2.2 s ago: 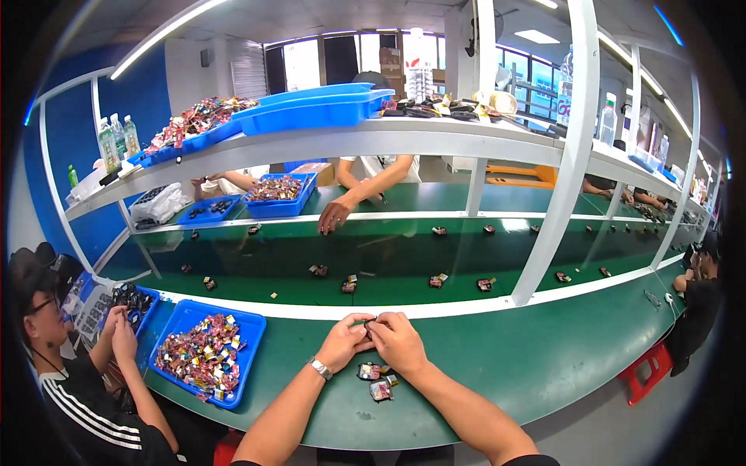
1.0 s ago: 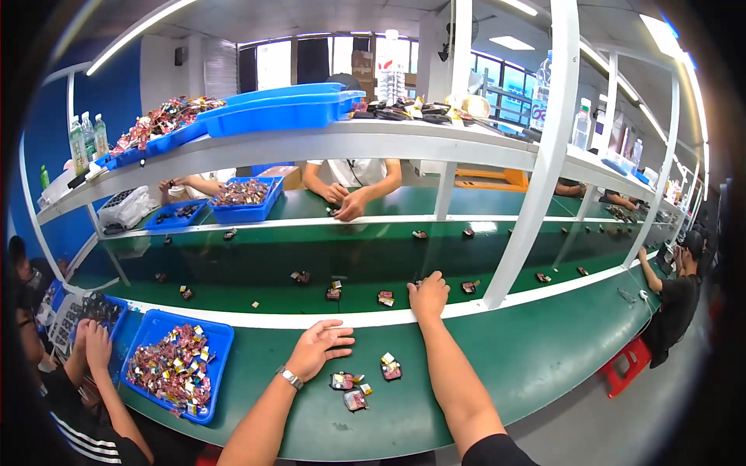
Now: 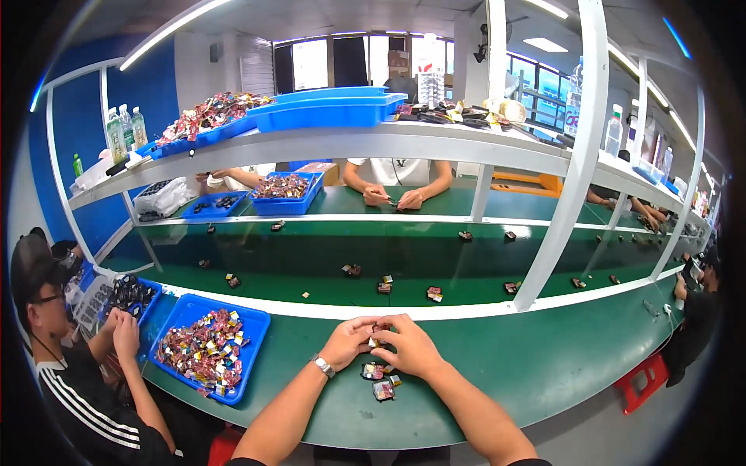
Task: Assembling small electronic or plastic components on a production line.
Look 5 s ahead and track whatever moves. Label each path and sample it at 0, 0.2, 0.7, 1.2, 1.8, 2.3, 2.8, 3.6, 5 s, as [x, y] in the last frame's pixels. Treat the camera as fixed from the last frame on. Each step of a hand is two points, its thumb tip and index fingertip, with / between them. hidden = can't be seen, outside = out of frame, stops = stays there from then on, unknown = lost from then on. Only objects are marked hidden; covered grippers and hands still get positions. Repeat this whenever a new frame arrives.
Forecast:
small black casing with red circuit board: [378, 334] [381, 332] [381, 332] [383, 331] [387, 332] [387, 332] [388, 331] [382, 329] [377, 286]
left hand: [373, 328]/[382, 321] [373, 327]/[382, 319] [373, 329]/[380, 321] [373, 332]/[380, 322] [376, 336]/[381, 325] [373, 333]/[379, 324] [371, 333]/[374, 324] [370, 330]/[373, 321] [364, 318]/[365, 304]
right hand: [381, 348]/[378, 337] [382, 347]/[384, 337] [384, 334]/[385, 327] [387, 341]/[386, 336] [384, 342]/[384, 337] [380, 342]/[379, 334] [379, 340]/[377, 332] [379, 335]/[379, 328] [373, 296]/[377, 284]

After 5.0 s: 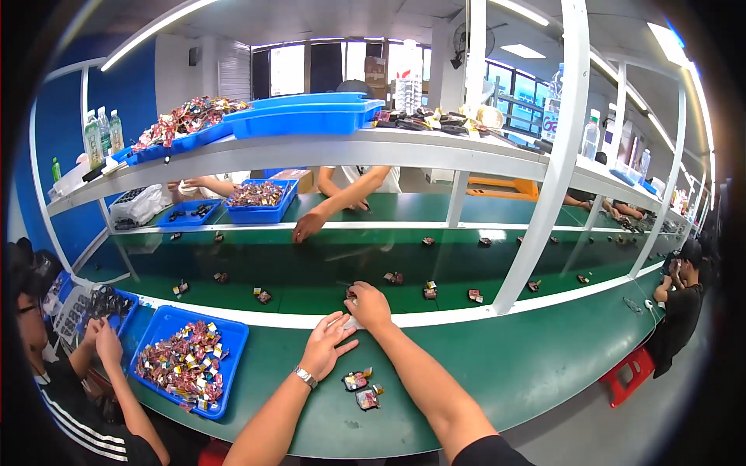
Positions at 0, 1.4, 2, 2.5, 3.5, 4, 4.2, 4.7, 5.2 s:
small black casing with red circuit board: [351, 295] [421, 297] stops
small black casing with red circuit board: [430, 291] [356, 348] [357, 344] [358, 343] [357, 342] [356, 340] [354, 340] [353, 340] [349, 336]
left hand: [339, 327]/[339, 313] [349, 340]/[356, 331] [349, 340]/[355, 333] [351, 348]/[355, 333] [346, 342]/[351, 334] [345, 342]/[349, 332] stops
right hand: [347, 305]/[350, 292] [364, 342]/[362, 333] [363, 352]/[360, 346] [359, 348]/[357, 344] [353, 349]/[351, 342] stops

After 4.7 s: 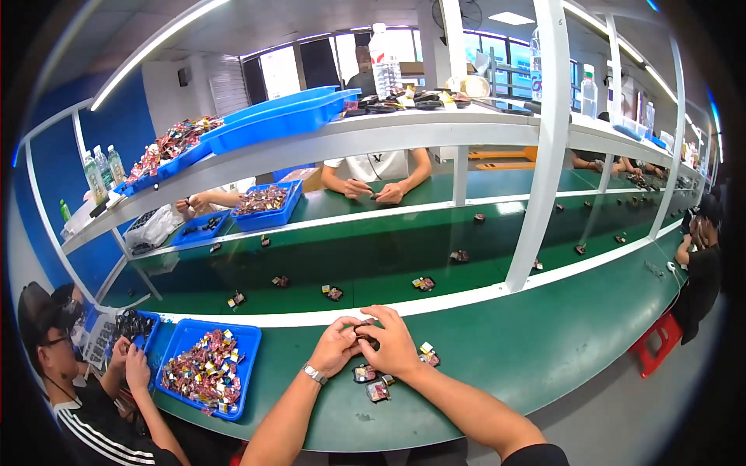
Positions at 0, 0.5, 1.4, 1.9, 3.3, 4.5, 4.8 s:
small black casing with red circuit board: [364, 332] [361, 328] [360, 330] [356, 331] [460, 277] stops
small black casing with red circuit board: [459, 255] [459, 255] [459, 255] [459, 255] [502, 244] [395, 339] [395, 339]
right hand: [364, 339]/[360, 330] [364, 340]/[359, 330] [368, 336]/[363, 328] [366, 334]/[364, 328] [492, 249]/[506, 245] [471, 283]/[466, 258] [482, 279]/[489, 267]

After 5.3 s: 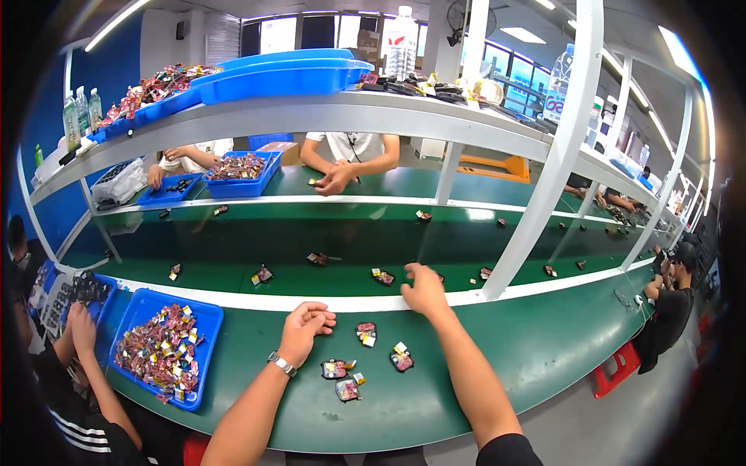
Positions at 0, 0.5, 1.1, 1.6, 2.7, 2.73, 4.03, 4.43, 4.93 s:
small black casing with red circuit board: [366, 333] [366, 328] [342, 323] [344, 327] [343, 325] [343, 325] [340, 323] stops
left hand: [322, 315]/[325, 308] [331, 320]/[336, 310] [333, 320]/[343, 312] [338, 325]/[346, 315] [336, 324]/[343, 314] [336, 324]/[343, 314] [331, 325]/[337, 315] stops
right hand: [403, 285]/[411, 266] [357, 341]/[375, 319] [350, 336]/[342, 321] [353, 338]/[354, 331] [347, 332]/[346, 327] [347, 332]/[345, 327] [345, 332]/[340, 324] [342, 333]/[337, 325] [344, 329]/[343, 321]

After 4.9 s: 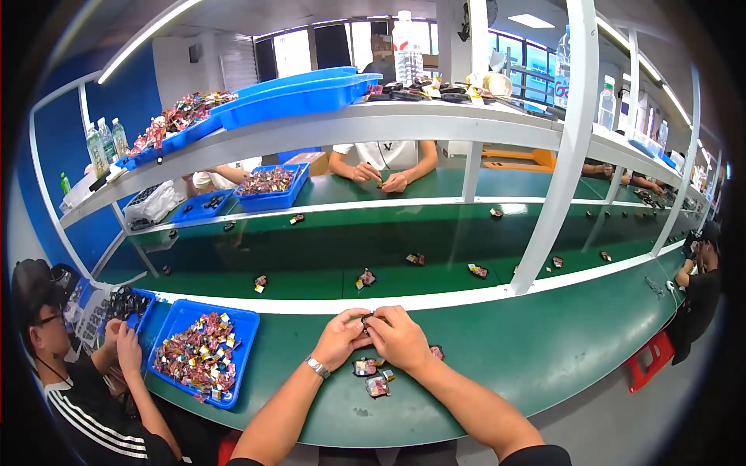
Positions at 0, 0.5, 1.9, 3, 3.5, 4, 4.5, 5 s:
small black casing with red circuit board: [366, 323] [371, 321] [460, 281] stops
small black casing with red circuit board: [478, 270] [478, 270] [460, 334] [450, 336] stops
small black casing with red circuit board: [415, 259] [415, 259] [415, 259] [402, 308] [373, 323] stops
right hand: [375, 330]/[373, 322] [373, 330]/[372, 319] [440, 336]/[442, 312] [417, 316]/[407, 278] [381, 336]/[373, 320] [380, 334]/[382, 326] [378, 333]/[376, 330] [375, 332]/[375, 328]

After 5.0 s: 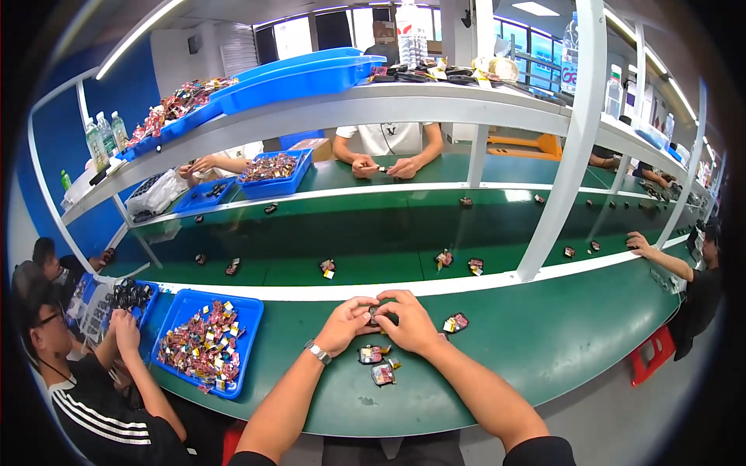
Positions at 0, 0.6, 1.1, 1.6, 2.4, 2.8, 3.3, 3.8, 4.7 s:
small black casing with red circuit board: [375, 315] [375, 319] [376, 314] [374, 314] [372, 312] [371, 311] [374, 312] [408, 274] [444, 269]
small black casing with red circuit board: [444, 259] [444, 259] [444, 259] [444, 259] [444, 259] [444, 259] [444, 259] [444, 259] [489, 301]
left hand: [369, 314]/[376, 303] [371, 314]/[378, 303] [368, 313]/[373, 303] [366, 313]/[372, 304] [361, 311]/[366, 302] [362, 311]/[366, 300] [367, 311]/[373, 302] [360, 305]/[362, 289] [360, 308]/[363, 294]
right hand: [380, 320]/[379, 315] [377, 323]/[374, 315] [380, 319]/[377, 314] [376, 320]/[373, 313] [374, 321]/[369, 312] [375, 314]/[372, 307] [378, 316]/[376, 309] [408, 277]/[409, 269] [466, 306]/[474, 289]

